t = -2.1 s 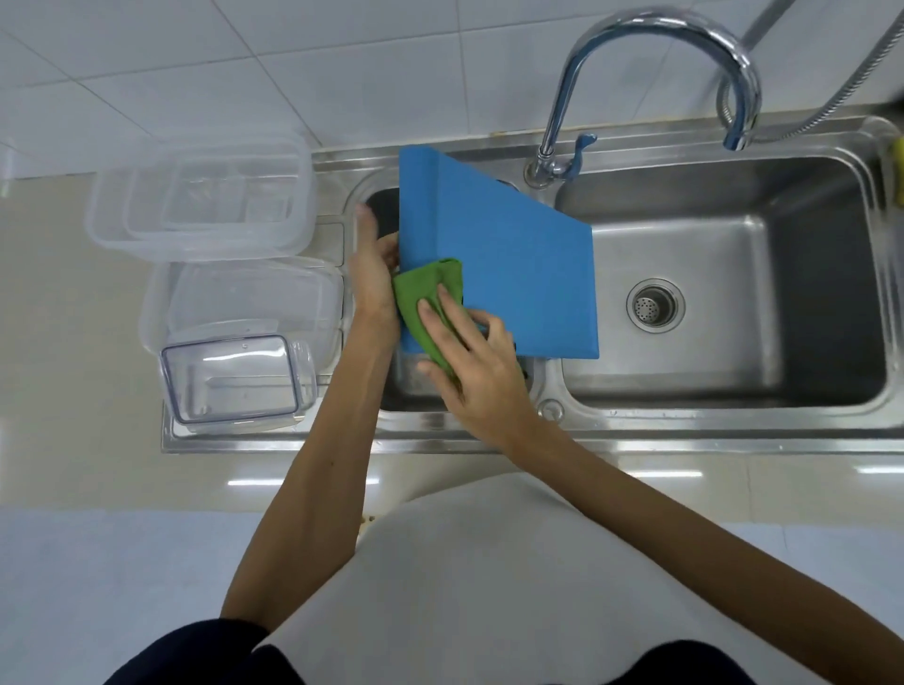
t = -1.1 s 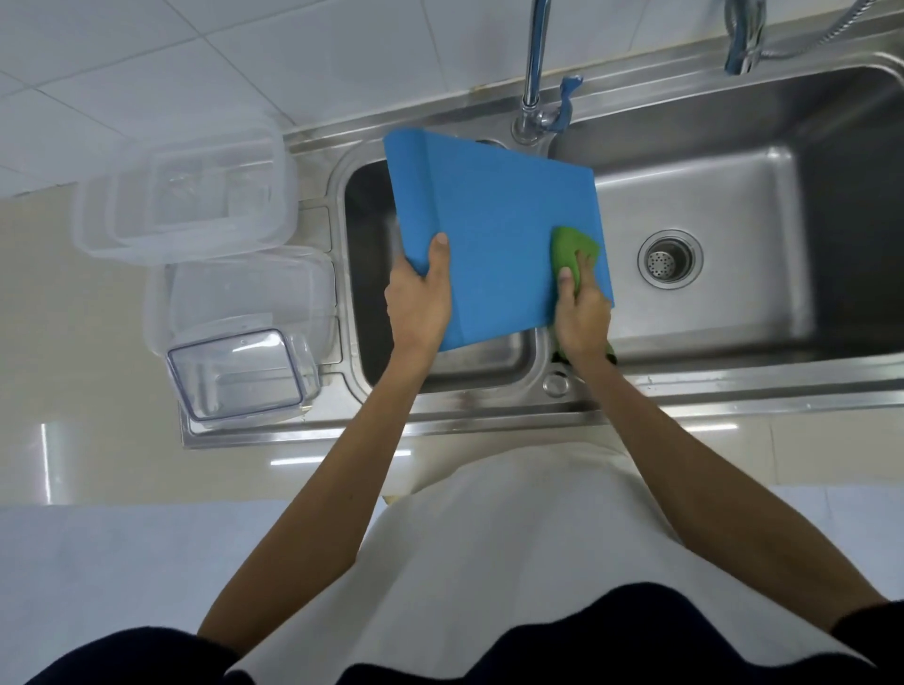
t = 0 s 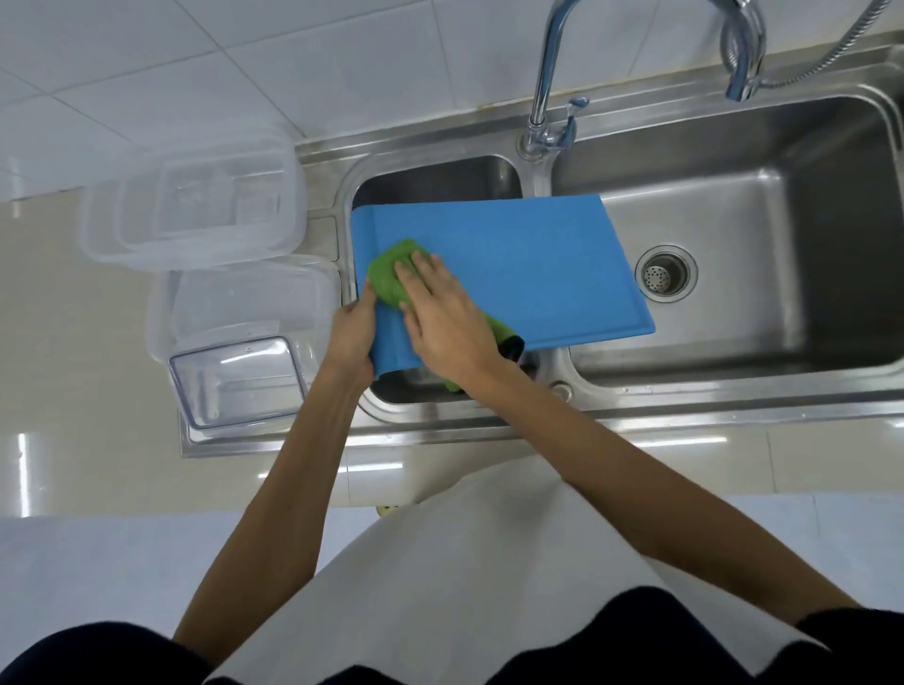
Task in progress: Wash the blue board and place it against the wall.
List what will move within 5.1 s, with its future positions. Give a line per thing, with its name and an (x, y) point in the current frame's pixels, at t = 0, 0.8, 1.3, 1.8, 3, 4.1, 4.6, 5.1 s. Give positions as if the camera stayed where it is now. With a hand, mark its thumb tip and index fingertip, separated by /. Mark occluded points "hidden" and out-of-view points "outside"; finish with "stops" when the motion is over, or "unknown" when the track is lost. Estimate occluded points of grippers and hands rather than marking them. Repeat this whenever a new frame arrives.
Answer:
blue cutting board: (500, 278) (487, 299) (526, 311) (559, 337) (492, 247) (663, 369) (898, 362) outside
green cleaning cloth: (412, 290) (604, 273) (741, 260) (788, 316) (374, 312) (847, 367) outside outside
left hand: (384, 274)/(398, 297) (365, 294)/(370, 287) (362, 319)/(379, 326) (375, 347)/(415, 364) (287, 283)/(361, 287) (413, 418)/(455, 388) (645, 406)/(658, 368) outside
right hand: (409, 307)/(408, 268) (638, 209)/(640, 222) (797, 226)/(754, 206) (804, 230)/(738, 236) (393, 339)/(368, 273) (777, 279)/(808, 191) outside outside

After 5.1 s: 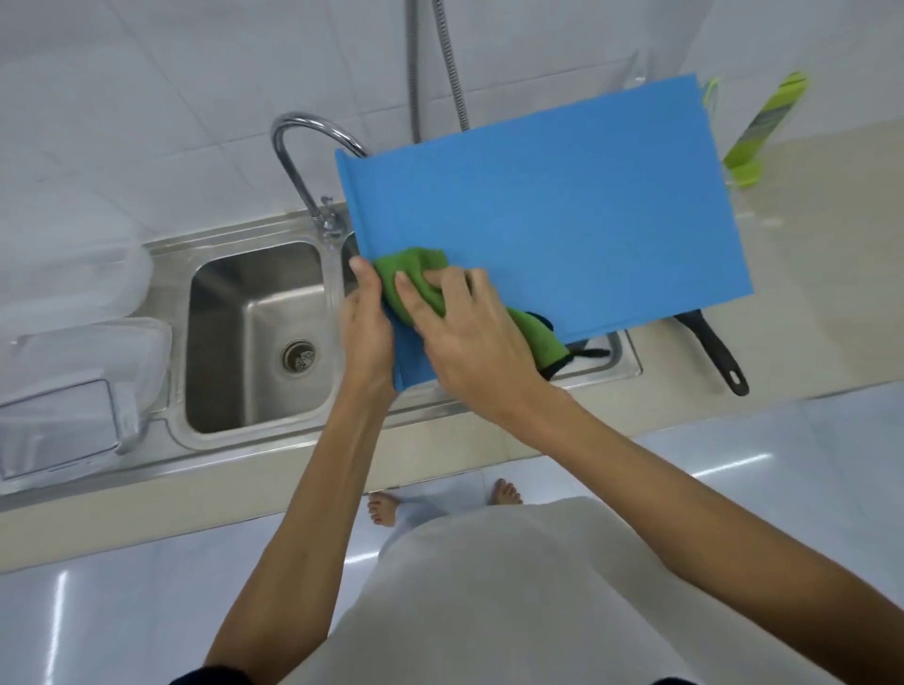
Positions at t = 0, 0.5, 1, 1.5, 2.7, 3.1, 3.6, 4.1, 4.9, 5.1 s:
blue cutting board: (551, 226) (479, 235) (470, 255) (587, 245) outside outside outside outside (857, 127) (858, 128)
green cleaning cloth: (445, 299) (638, 360) (617, 373) stops
left hand: (362, 253)/(414, 265) (349, 257)/(396, 268) (333, 276)/(379, 287) (454, 217)/(485, 224) outside outside outside outside outside outside
right hand: (443, 316)/(415, 269) (652, 368)/(641, 327) (598, 358)/(606, 332) (805, 261)/(781, 251) outside outside outside outside outside outside

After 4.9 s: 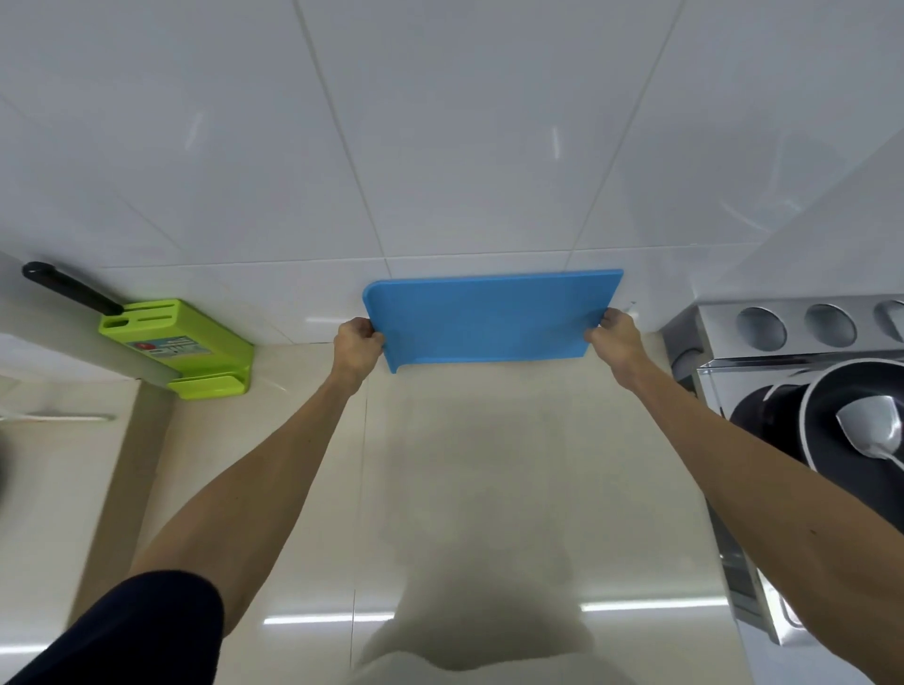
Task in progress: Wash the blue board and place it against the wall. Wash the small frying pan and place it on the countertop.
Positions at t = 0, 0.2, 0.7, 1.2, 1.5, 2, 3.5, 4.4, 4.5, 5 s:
blue cutting board: (490, 319) (493, 320) (491, 317) (504, 301) (504, 301) (504, 301) (504, 301) hidden hidden hidden
left hand: (378, 344)/(380, 341) (379, 342)/(383, 337) (393, 342)/(378, 329) (367, 405)/(326, 363) (236, 478)/(187, 427) outside outside outside outside outside
right hand: (591, 342)/(584, 324) (585, 342)/(583, 325) (571, 344)/(587, 331) (503, 376)/(528, 350) (364, 423)/(403, 374) outside/(9, 560) outside outside outside outside

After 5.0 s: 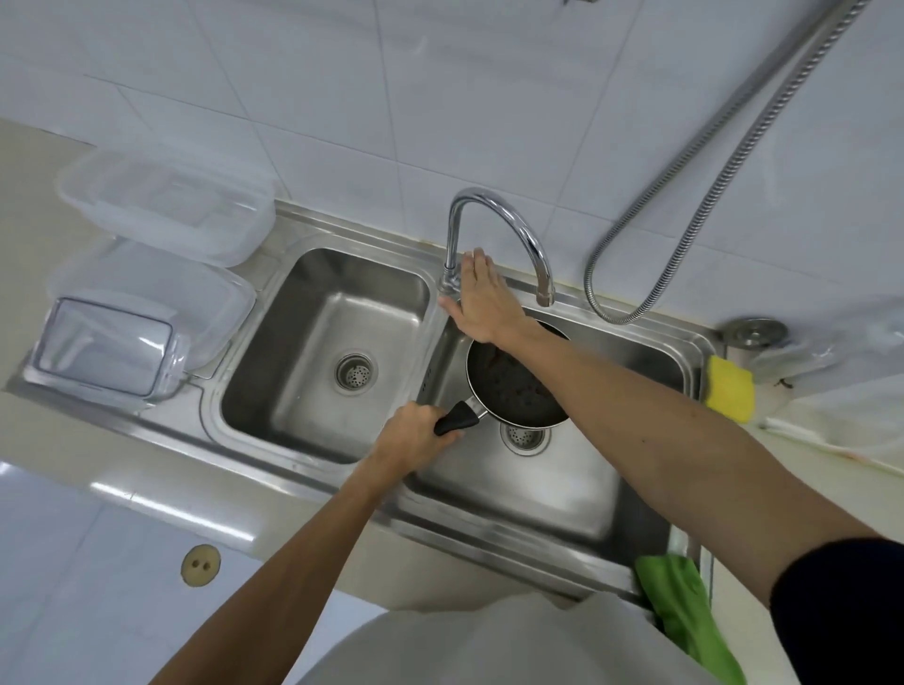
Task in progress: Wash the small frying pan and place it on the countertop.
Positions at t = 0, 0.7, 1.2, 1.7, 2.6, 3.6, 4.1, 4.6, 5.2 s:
small black frying pan: (520, 374) (543, 357) (579, 360) (593, 359) (576, 371) (568, 370) (580, 348) (566, 358) (551, 366)
yellow sponge: (729, 388) (729, 388) (729, 388) (727, 382) (540, 334) (558, 301) (497, 338) (517, 316) (519, 338)
left hand: (456, 427)/(440, 432) (474, 409)/(461, 403) (510, 406)/(491, 406) (519, 393)/(503, 391) (491, 418)/(471, 420) (488, 407)/(471, 392) (494, 383)/(479, 370) (467, 378)/(463, 368) (472, 391)/(459, 379)
right hand: (441, 294)/(472, 254) (428, 314)/(455, 275) (664, 411)/(666, 396) (696, 398)/(747, 391) (538, 353)/(546, 315) (544, 321)/(551, 290) (509, 351)/(503, 332) (529, 327)/(534, 309) (522, 356)/(522, 336)

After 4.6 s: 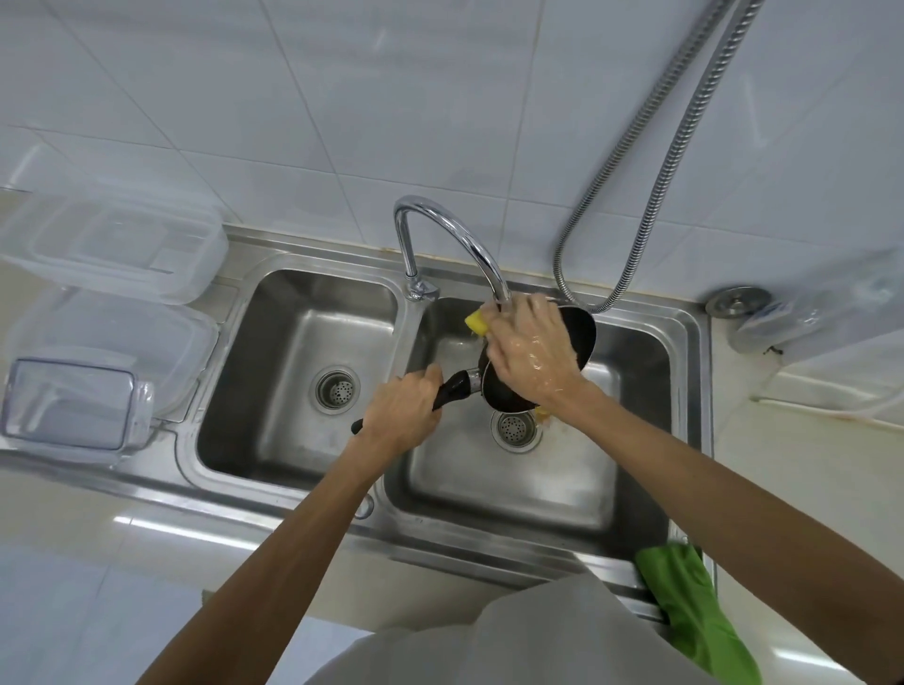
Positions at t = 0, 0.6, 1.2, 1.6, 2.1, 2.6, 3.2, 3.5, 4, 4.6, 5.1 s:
small black frying pan: (541, 356) (526, 367) (518, 380) (523, 390) (511, 394) (533, 396) (500, 371) (509, 362) (502, 349) (530, 361) (532, 374)
yellow sponge: (480, 322) (485, 344) (493, 357) (506, 317) (491, 328) (458, 373) (559, 310) (519, 346) (462, 378) (496, 344) (523, 318)
left hand: (437, 393)/(431, 383) (444, 406)/(429, 396) (433, 412)/(428, 408) (451, 412)/(427, 396) (445, 421)/(420, 411) (456, 426)/(429, 418) (434, 411)/(402, 428) (452, 413)/(435, 448) (448, 413)/(443, 444) (465, 418)/(453, 450) (464, 426)/(450, 460)
right hand: (494, 333)/(497, 312) (491, 364)/(489, 342) (499, 382)/(488, 348) (508, 328)/(506, 313) (501, 335)/(495, 321) (469, 390)/(450, 365) (573, 322)/(568, 299) (524, 358)/(526, 346) (470, 390)/(463, 386) (484, 359)/(483, 347) (510, 344)/(514, 319)

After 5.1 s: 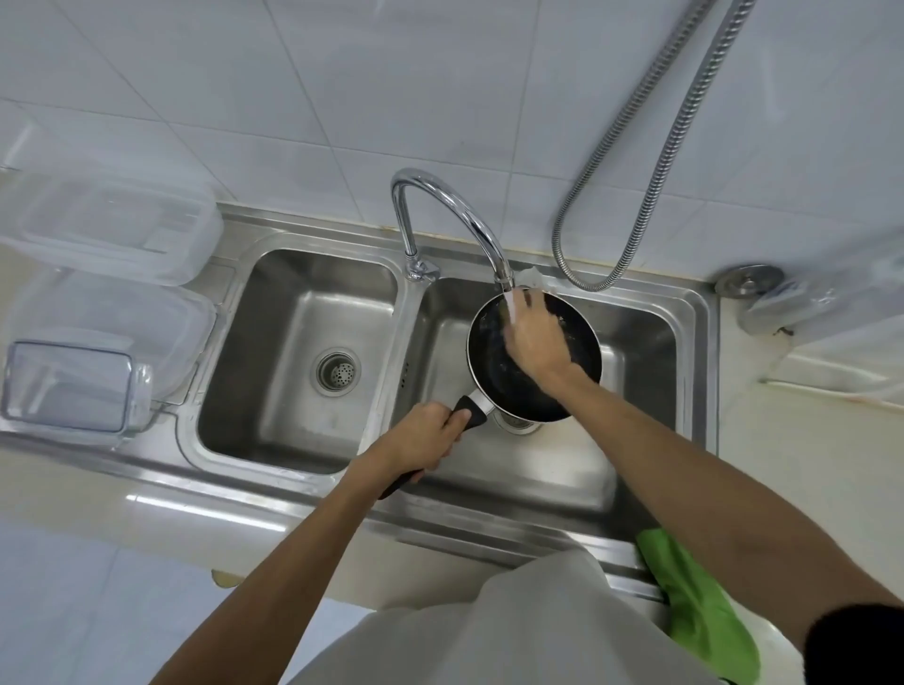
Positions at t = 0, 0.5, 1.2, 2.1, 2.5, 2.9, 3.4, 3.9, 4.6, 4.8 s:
small black frying pan: (534, 356) (522, 354) (520, 362) (529, 373) (499, 382) (489, 385) (502, 396) (577, 451) (601, 480) (591, 475)
yellow sponge: (525, 298) (537, 330) (592, 351) (730, 362) stops
left hand: (464, 409)/(450, 443) (459, 407)/(447, 438) (478, 421)/(455, 444) (491, 432)/(477, 455) (470, 448)/(459, 453) (464, 444)/(455, 453) (469, 449)/(471, 464) (538, 502)/(536, 530) (563, 548)/(555, 565) (549, 543)/(548, 564)
right hand: (512, 325)/(516, 300) (560, 349)/(534, 334) (600, 352)/(607, 346) (444, 343)/(446, 300) (408, 329)/(400, 275) (416, 311)/(416, 249) (538, 410)/(555, 365) (664, 608)/(684, 567) (673, 661)/(677, 592) (667, 622)/(673, 574)

